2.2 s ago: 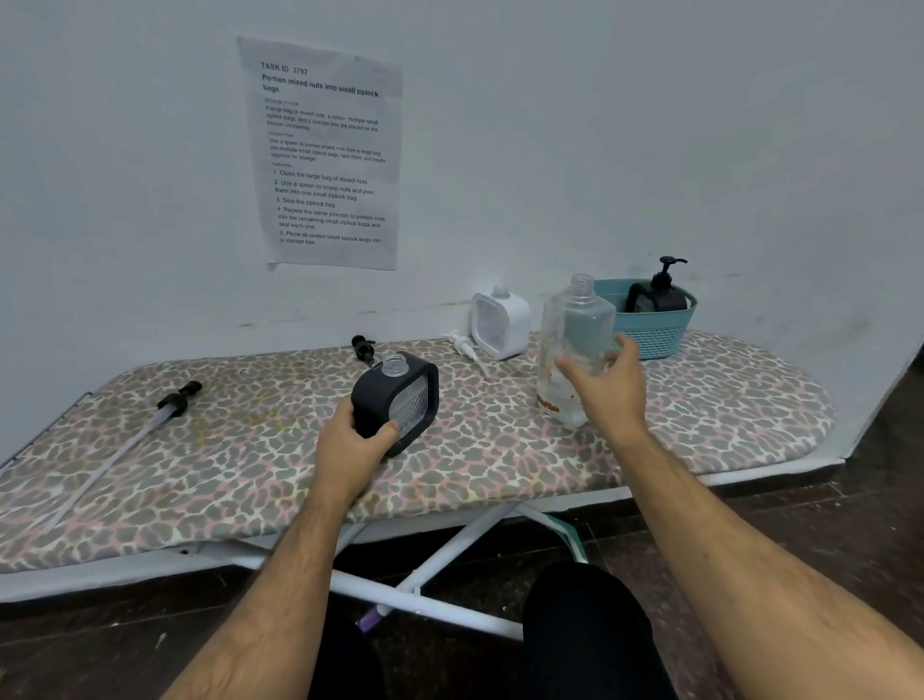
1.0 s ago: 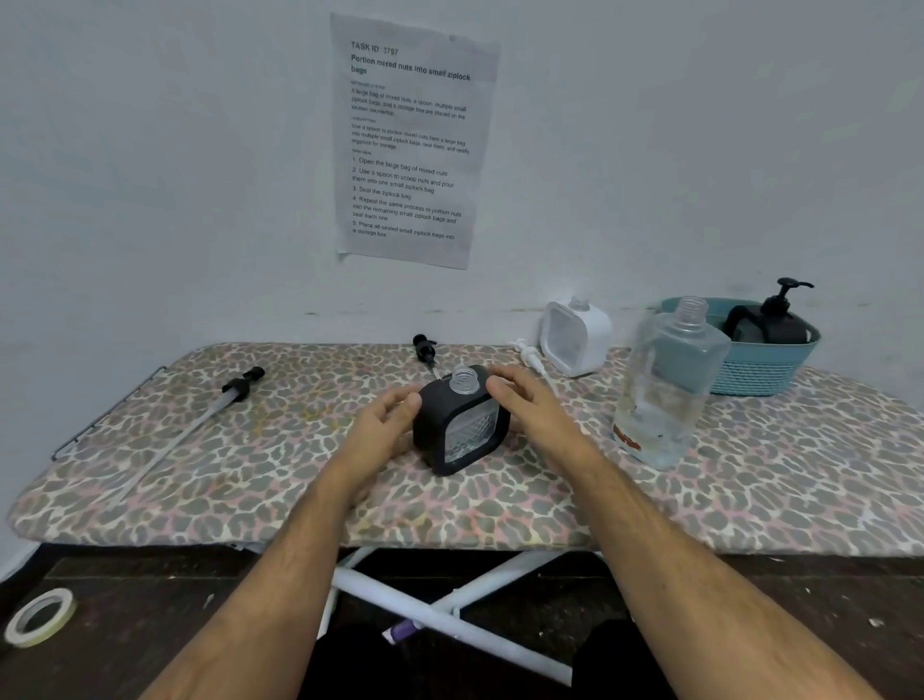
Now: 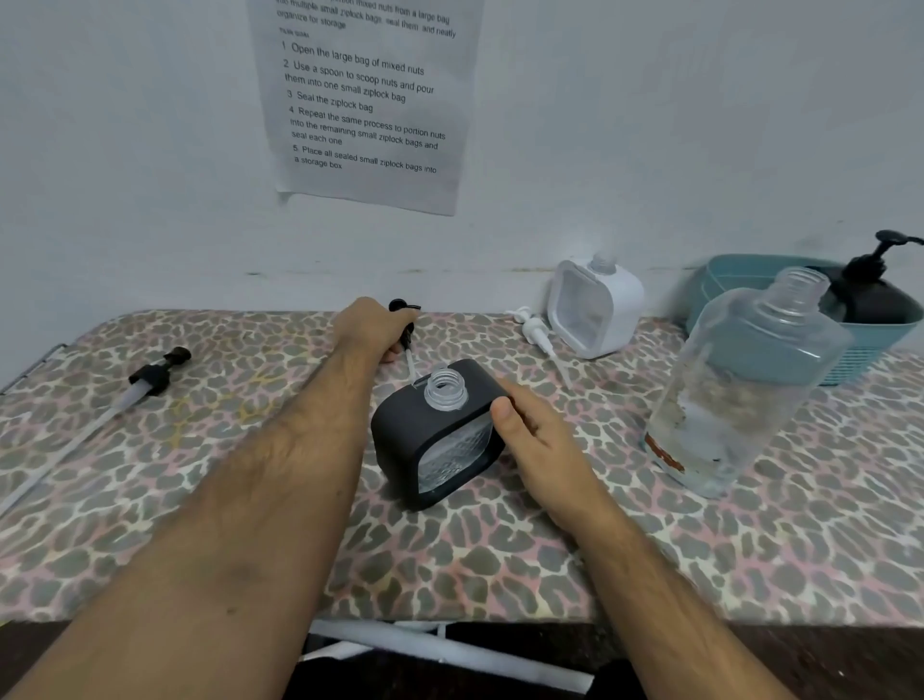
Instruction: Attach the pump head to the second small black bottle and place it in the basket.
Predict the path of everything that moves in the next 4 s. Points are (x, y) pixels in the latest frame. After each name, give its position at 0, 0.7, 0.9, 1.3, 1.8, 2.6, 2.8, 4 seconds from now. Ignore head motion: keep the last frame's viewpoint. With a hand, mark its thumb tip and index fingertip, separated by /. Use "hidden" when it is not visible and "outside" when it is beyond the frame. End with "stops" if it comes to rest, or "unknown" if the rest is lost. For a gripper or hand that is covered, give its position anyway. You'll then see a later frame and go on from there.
black pump head with short tube: (404, 320) (352, 230) (359, 184) (409, 242) (450, 321) (448, 363) (446, 360) (444, 370)
left hand: (418, 309)/(401, 338) (357, 217)/(365, 236) (360, 169)/(370, 190) (406, 237)/(410, 240) (455, 326)/(450, 308) (449, 380)/(445, 352) (440, 374)/(448, 348) (429, 362)/(430, 317)
right hand: (495, 399)/(472, 382) (496, 397)/(468, 402) (498, 396)/(464, 403) (499, 392)/(466, 411) (497, 390)/(464, 408) (494, 390)/(462, 408) (490, 390)/(463, 396) (480, 411)/(472, 414)

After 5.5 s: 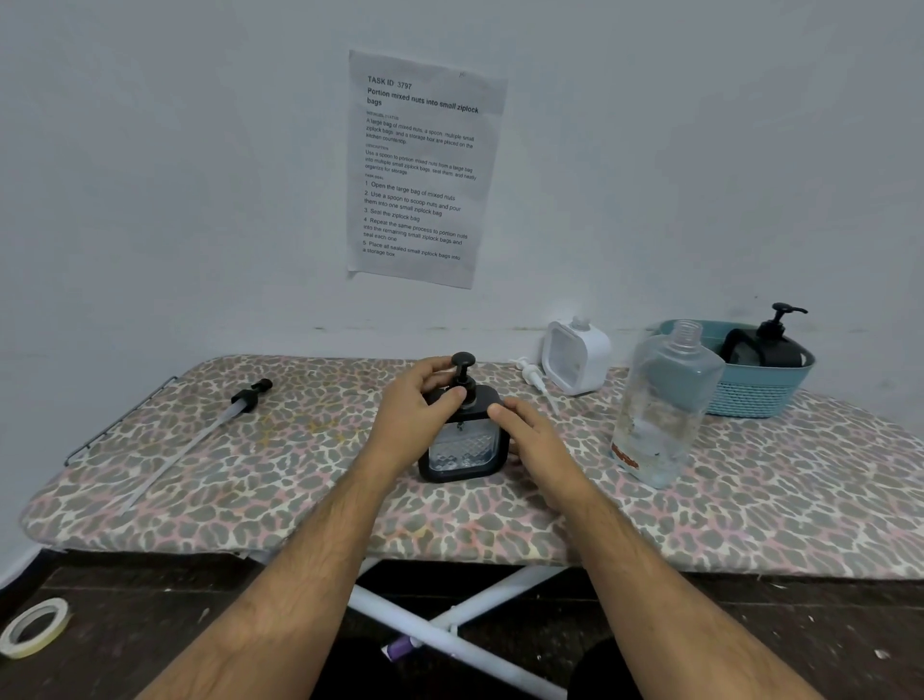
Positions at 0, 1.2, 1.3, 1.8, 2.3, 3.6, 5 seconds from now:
left hand: (462, 389)/(456, 361) (486, 381)/(438, 343) (489, 381)/(445, 354) (482, 388)/(467, 379) (485, 388)/(465, 363) (482, 388)/(459, 375) (472, 392)/(466, 376)

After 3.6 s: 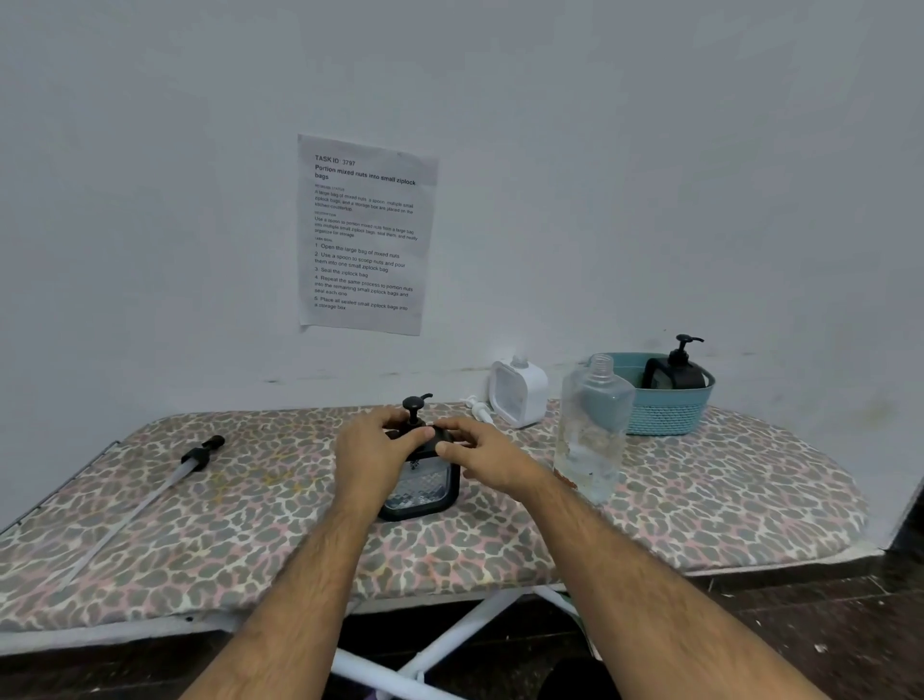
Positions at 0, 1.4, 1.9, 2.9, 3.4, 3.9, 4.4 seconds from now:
black square dispenser bottle: (422, 476) (417, 473) (417, 473) (495, 419) (625, 317) (666, 307) (646, 333)
black pump head with short tube: (413, 417) (414, 415) (415, 419) (498, 351) (640, 238) (682, 245) (657, 289)
left hand: (431, 425)/(410, 416) (423, 431)/(417, 416) (403, 434)/(395, 418) (461, 393)/(470, 372) (583, 284)/(599, 271) (625, 270)/(628, 276) (624, 289)/(626, 313)
right hand: (438, 443)/(432, 422) (440, 445)/(432, 423) (438, 445)/(435, 423) (522, 406)/(525, 376) (650, 302)/(665, 280) (674, 295)/(699, 283) (647, 326)/(675, 318)

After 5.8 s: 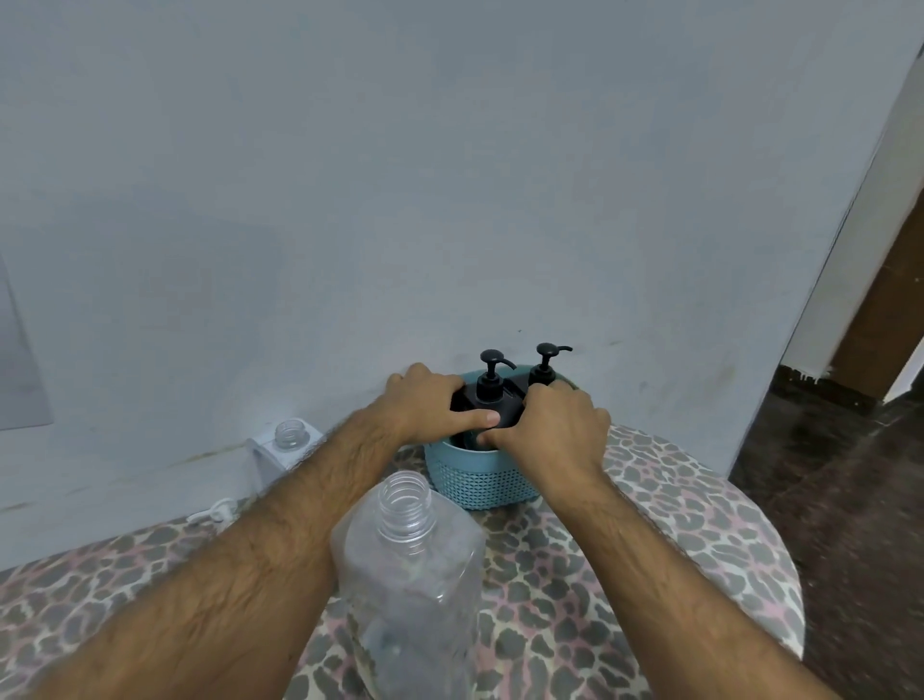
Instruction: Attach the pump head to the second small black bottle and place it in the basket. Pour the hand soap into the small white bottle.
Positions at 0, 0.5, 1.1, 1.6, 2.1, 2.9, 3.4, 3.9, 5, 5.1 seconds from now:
white square dispenser bottle: (286, 455) (286, 455) (286, 455) (286, 455) (276, 465) (258, 483) outside outside outside outside
left hand: (498, 415)/(460, 417) (485, 419)/(478, 390) (468, 402)/(474, 371) (327, 398)/(329, 372) (148, 510)/(149, 476) (55, 600)/(64, 553) outside outside outside outside
right hand: (477, 425)/(521, 404) (484, 426)/(526, 416) (491, 419)/(521, 424) (391, 351)/(431, 389) (147, 491)/(203, 400) (258, 503)/(307, 458) outside outside (320, 690)/(471, 521) (332, 669)/(468, 521)

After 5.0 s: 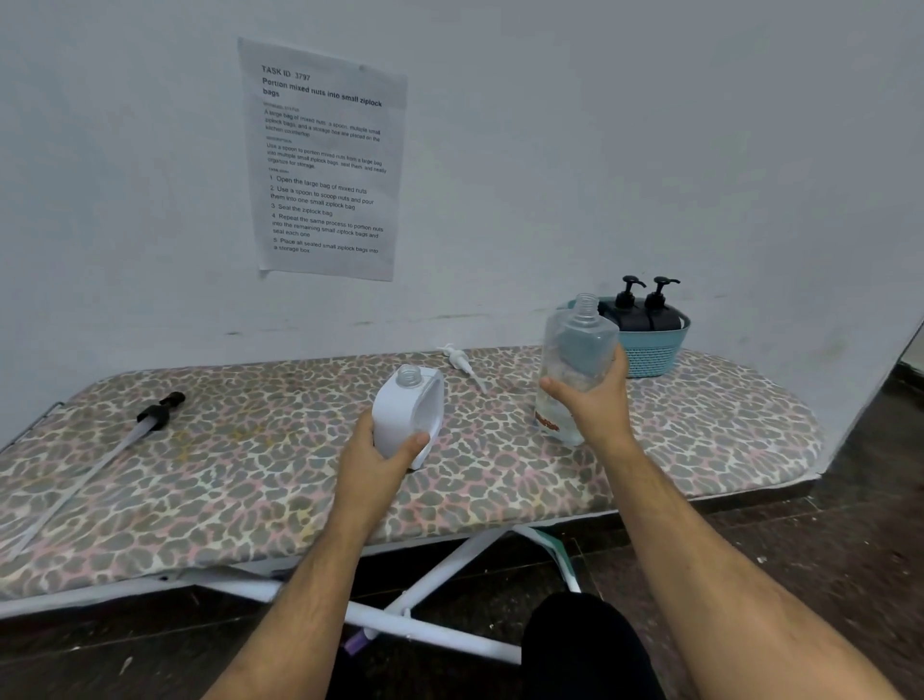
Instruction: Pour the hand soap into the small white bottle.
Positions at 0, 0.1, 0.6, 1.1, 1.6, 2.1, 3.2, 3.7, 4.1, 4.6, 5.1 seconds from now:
large clear soap bottle: (576, 369) (576, 369) (541, 362) (492, 359) (487, 365) (486, 360) (488, 350) stops
right hand: (537, 378)/(606, 339) (539, 378)/(604, 342) (518, 382)/(552, 342) (499, 393)/(511, 328) (508, 391)/(499, 332) (512, 381)/(492, 327) (514, 358)/(483, 314) (511, 354)/(476, 310) stops

